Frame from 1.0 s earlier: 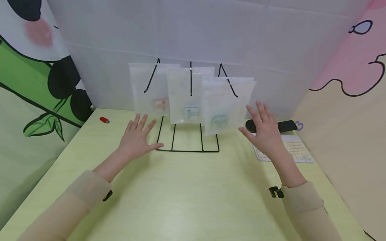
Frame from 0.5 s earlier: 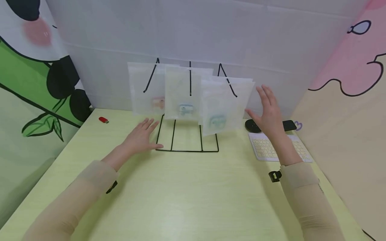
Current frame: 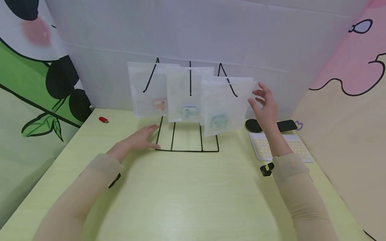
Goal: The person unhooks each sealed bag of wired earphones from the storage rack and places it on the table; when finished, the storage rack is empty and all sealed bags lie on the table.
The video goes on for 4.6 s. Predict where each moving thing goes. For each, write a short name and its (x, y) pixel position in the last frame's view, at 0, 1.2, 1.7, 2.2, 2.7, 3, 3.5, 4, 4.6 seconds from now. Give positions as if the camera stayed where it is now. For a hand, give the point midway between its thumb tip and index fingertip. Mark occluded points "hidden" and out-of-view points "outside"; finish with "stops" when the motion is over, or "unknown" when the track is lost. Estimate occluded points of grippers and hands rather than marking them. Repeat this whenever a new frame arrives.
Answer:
sealed bag of teal earphones: (226, 106) (226, 113) (227, 117) (231, 124) (236, 128) (239, 134) (246, 142) (262, 155) (278, 168)
right hand: (247, 92) (243, 102) (241, 107) (246, 111) (251, 115) (255, 118) (262, 126) (276, 137) (293, 149)

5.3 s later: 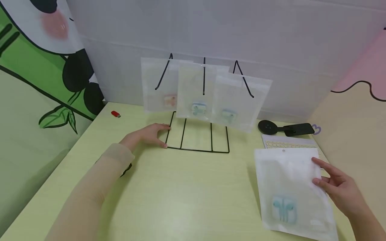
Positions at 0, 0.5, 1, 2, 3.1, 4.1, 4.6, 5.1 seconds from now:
sealed bag of teal earphones: (294, 191) (282, 200) (281, 205) (295, 205) (300, 206) stops
right hand: (306, 169) (293, 175) (290, 183) (301, 186) (305, 182) (289, 136) (267, 110) (250, 102)

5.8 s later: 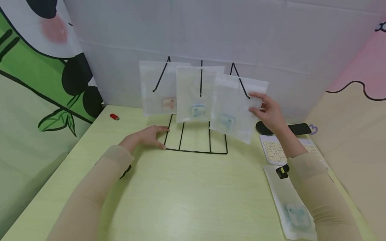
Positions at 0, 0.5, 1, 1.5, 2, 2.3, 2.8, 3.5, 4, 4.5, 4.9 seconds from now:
sealed bag of pale blue earphones: (237, 107) (241, 110) (243, 115) (244, 122) (247, 128) (250, 133) (254, 144) (249, 175) (243, 186) (245, 194) (247, 196)
right hand: (244, 102) (248, 101) (252, 107) (256, 114) (260, 120) (263, 124) (269, 136) (261, 162) (255, 167) (255, 172) (254, 176)

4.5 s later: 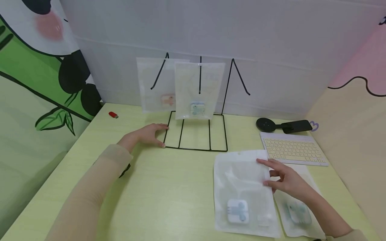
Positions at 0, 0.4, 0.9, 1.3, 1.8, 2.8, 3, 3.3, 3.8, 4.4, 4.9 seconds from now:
right hand: (255, 171) (254, 174) (252, 178) (251, 180) (253, 183) (228, 143) (222, 142) (218, 142) stops

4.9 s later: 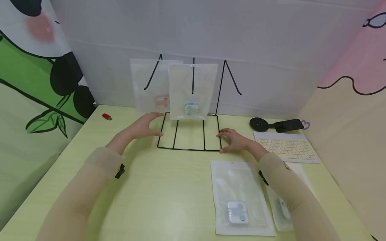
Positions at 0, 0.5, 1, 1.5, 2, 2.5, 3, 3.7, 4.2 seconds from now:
sealed bag of blue earphones: (192, 92) (192, 92) (191, 92) (191, 92) (186, 95) (184, 99) (183, 103) (184, 111) (183, 120)
left hand: (158, 124) (166, 101) (169, 94) (172, 96) (170, 97) (170, 101) (171, 105) (172, 112) (170, 119)

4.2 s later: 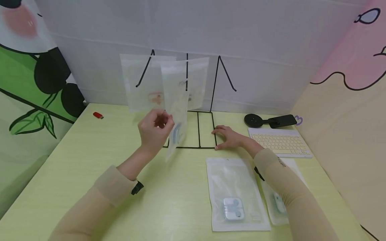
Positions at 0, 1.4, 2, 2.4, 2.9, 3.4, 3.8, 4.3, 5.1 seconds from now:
sealed bag of blue earphones: (178, 118) (177, 151) (172, 169) (173, 173) (177, 181) (176, 190) (177, 194) stops
left hand: (164, 117) (157, 143) (151, 157) (152, 152) (159, 167) (158, 174) (159, 181) (159, 175) (166, 113)

